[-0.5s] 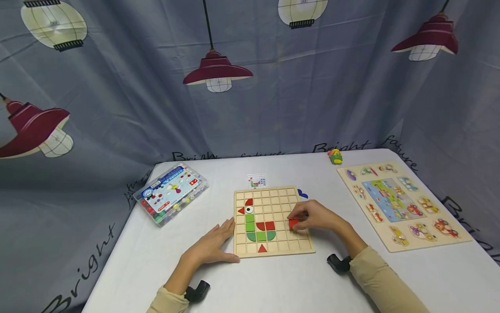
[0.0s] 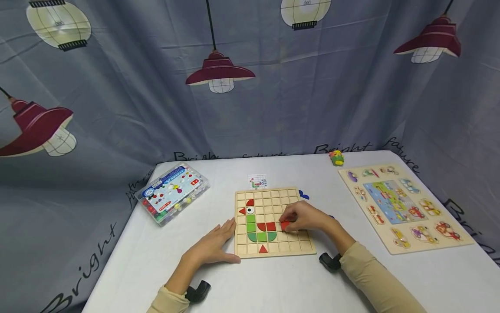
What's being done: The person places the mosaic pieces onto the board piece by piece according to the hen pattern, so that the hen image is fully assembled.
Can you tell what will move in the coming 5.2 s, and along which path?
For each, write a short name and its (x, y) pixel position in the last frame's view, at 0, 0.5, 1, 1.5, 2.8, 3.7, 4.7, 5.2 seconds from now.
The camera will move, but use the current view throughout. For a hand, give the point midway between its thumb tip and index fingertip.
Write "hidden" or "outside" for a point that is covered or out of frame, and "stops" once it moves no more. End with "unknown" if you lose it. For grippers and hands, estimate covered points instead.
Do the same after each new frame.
right hand: (288, 229) (285, 228) (283, 228) (283, 228) (299, 225) (319, 214) (324, 213) (325, 213)

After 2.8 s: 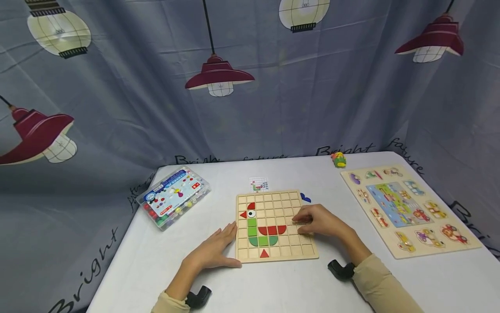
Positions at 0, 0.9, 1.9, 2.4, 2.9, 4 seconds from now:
blue half-circle mosaic piece: hidden (316, 212) (321, 213) (322, 213) (322, 213) (286, 220)
right hand: (300, 228) (321, 217) (326, 216) (327, 216) (327, 216) (291, 224)

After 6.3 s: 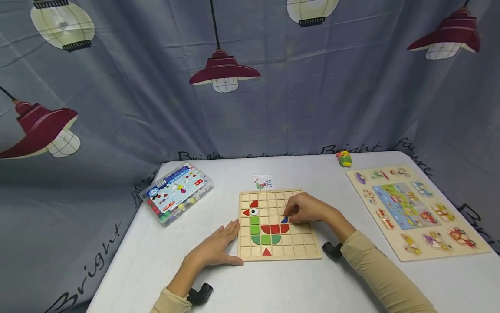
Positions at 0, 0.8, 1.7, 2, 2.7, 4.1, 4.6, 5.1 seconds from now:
blue half-circle mosaic piece: hidden hidden (319, 217) (320, 216) (324, 218) (324, 218) (320, 216) (299, 213)
right hand: (292, 220) (310, 218) (322, 221) (324, 219) (329, 221) (329, 222) (324, 220) (304, 216)

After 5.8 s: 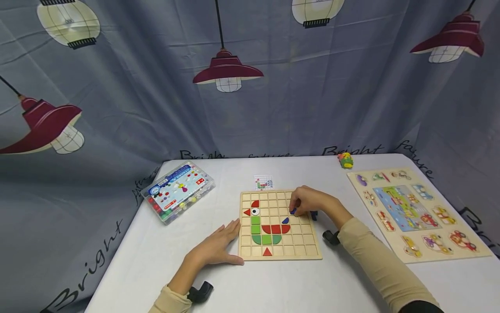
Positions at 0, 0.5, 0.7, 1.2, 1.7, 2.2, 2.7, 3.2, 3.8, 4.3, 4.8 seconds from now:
right hand: (299, 215) (298, 215) (298, 215) (298, 215) (299, 213) (310, 214) (327, 219) (344, 224) (339, 228) stops

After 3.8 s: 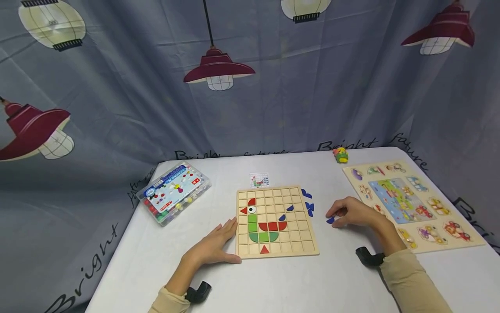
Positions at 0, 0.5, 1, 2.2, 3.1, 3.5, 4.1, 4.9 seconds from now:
blue half-circle mosaic piece: (330, 220) (330, 221) (329, 220) (298, 218) (292, 217) stops
right hand: (335, 223) (334, 225) (333, 224) (304, 222) (297, 221) (294, 215) (293, 213) (310, 214)

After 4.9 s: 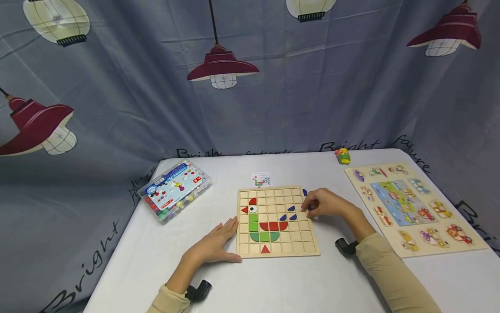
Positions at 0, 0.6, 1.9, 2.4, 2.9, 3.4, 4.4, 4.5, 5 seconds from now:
blue half-circle mosaic piece: hidden (313, 212) (317, 213) (317, 213) (309, 218) (298, 225) stops
right hand: (311, 214) (318, 214) (322, 216) (322, 217) (314, 221) (303, 229) stops

